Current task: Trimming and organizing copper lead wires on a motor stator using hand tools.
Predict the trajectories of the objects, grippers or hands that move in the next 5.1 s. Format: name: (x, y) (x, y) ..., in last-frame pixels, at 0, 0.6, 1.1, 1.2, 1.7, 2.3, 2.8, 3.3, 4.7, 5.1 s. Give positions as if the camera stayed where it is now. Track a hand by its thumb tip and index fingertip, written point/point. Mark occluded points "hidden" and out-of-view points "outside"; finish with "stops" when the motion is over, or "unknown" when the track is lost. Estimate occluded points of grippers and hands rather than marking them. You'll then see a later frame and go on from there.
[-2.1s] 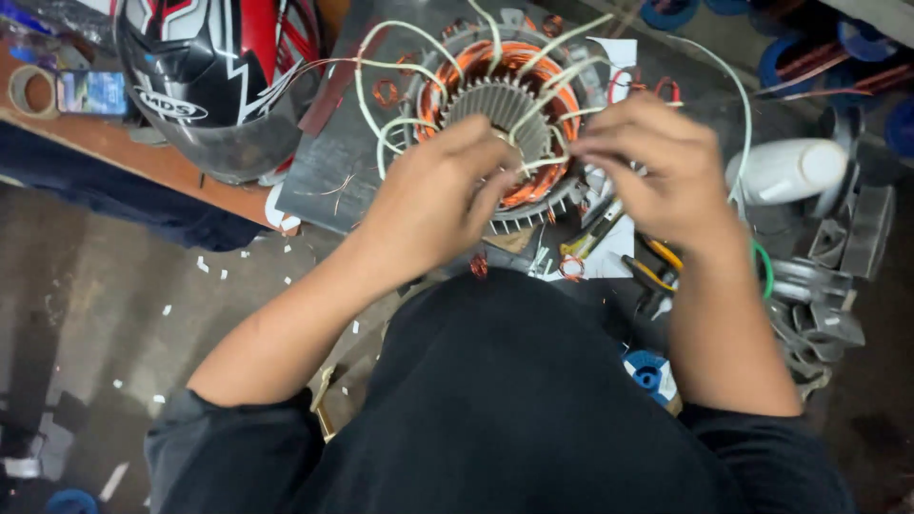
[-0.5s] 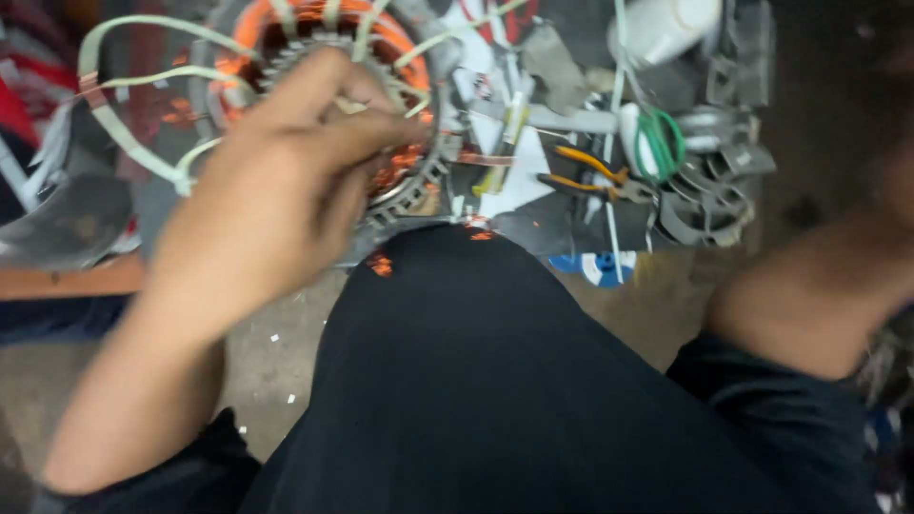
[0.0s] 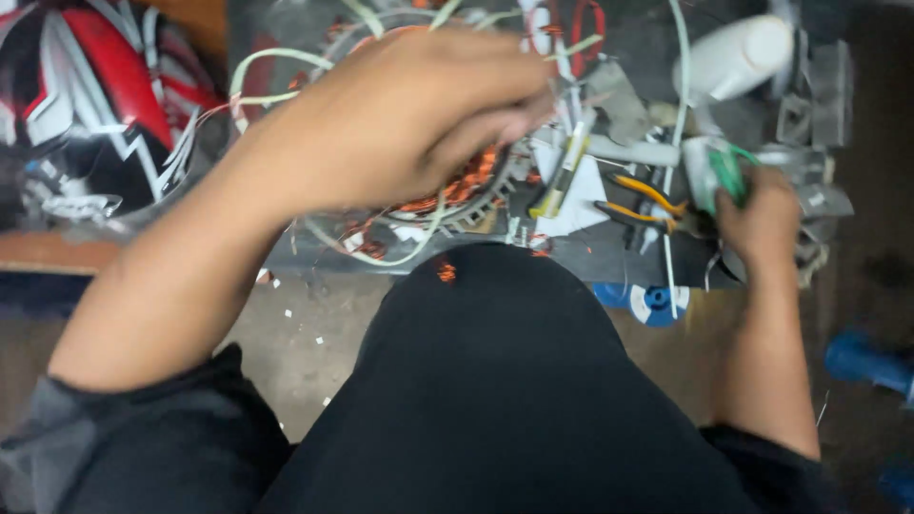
green-handled scissors: (725, 171) (546, 218) (550, 242) (568, 244) (544, 265) (481, 225) (458, 215) (456, 215) (572, 309) (511, 349)
short white-sleeved lead wire pair: hidden hidden hidden hidden (477, 126) (455, 115) (471, 117) (471, 128) (516, 196) (512, 205)
thin copper wire offcut: hidden (609, 132) (649, 62) (663, 38) hidden hidden hidden hidden hidden hidden
left hand: (515, 113)/(506, 128) (528, 111)/(528, 133) (602, 100)/(583, 113) (406, 210)/(383, 225) (345, 315)/(333, 265) (455, 173)/(454, 167) (459, 191)/(463, 167) (445, 191)/(457, 177) (434, 255)/(445, 254) (451, 267)/(441, 260)
right hand: (721, 193)/(738, 179) (500, 259)/(580, 179) (521, 232)/(594, 232) (544, 248)/(606, 233) (584, 334)/(567, 295) (519, 299)/(525, 265) (506, 286)/(520, 271) (512, 273)/(519, 279) (555, 364)/(651, 337) (574, 377)/(525, 411)

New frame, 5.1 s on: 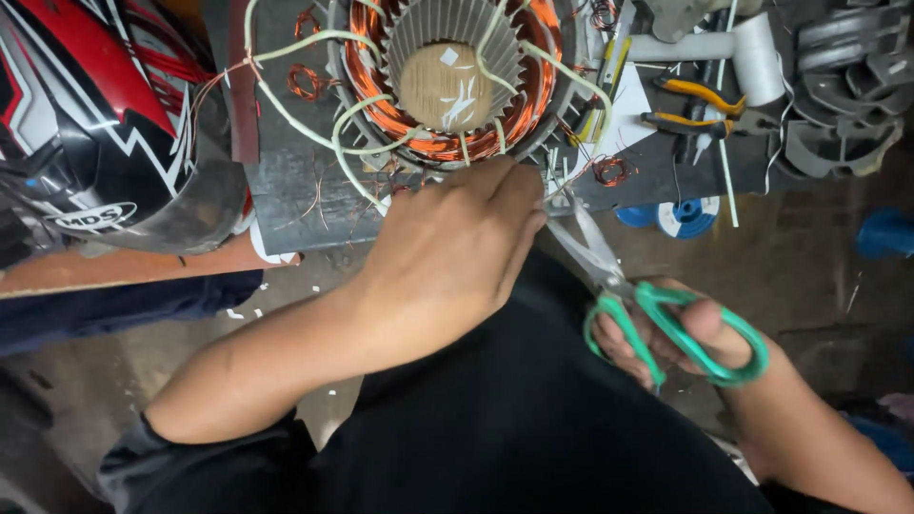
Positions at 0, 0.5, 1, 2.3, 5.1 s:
green-handled scissors: (626, 293) (586, 247) (582, 248) (791, 176) (614, 182)
orange and black pliers: (711, 113) (711, 113) (711, 113) (711, 113) (754, 130)
short white-sleeved lead wire pair: (600, 126) (601, 127) (601, 125) (576, 102) (606, 94)
left hand: (536, 212)/(520, 206) (533, 236)/(539, 219) (523, 224)/(538, 204) (503, 169)/(499, 153) (536, 180)/(514, 177)
right hand: (709, 313)/(627, 353) (670, 265)/(569, 303) (610, 264)/(562, 296) (755, 258)/(815, 183) (831, 273)/(778, 267)

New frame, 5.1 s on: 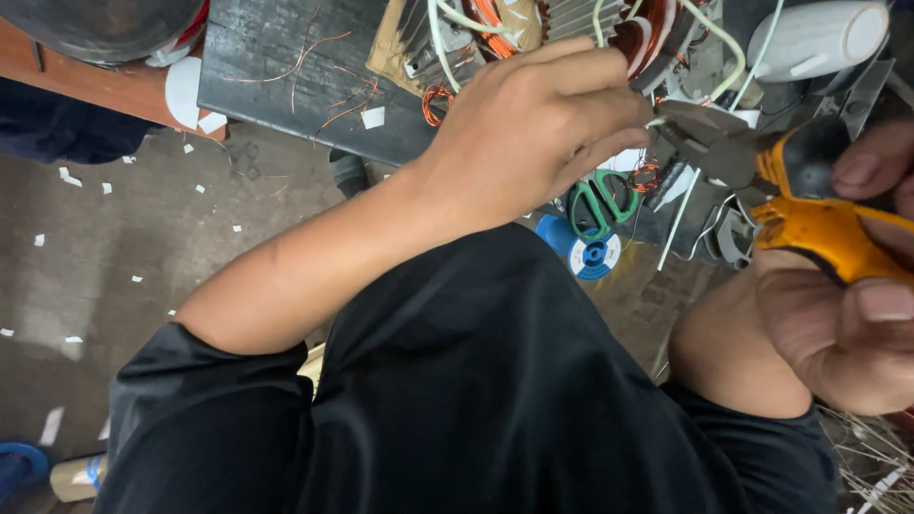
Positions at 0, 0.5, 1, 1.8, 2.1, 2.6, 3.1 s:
orange and black pliers: (793, 186) (776, 194) (837, 193) (709, 155) (675, 145) (675, 145) hidden
long white-sleeved lead wire loop: (446, 69) (446, 69) (446, 69) (446, 69) (498, 145) (516, 157) (516, 157)
short white-sleeved lead wire pair: (721, 89) (717, 83) (695, 89) (646, 125) (633, 135) (639, 161) (639, 161)
left hand: (651, 134)/(630, 121) (651, 135)/(621, 133) (681, 130)/(675, 123) (668, 183)/(659, 151) (487, 180)/(475, 163) outside/(317, 8) (362, 42)/(358, 18)
right hand: (895, 314)/(858, 295) (789, 278)/(846, 262) outside (700, 170)/(693, 123) (692, 162)/(701, 158) (768, 135)/(781, 92) (761, 60)/(758, 56)

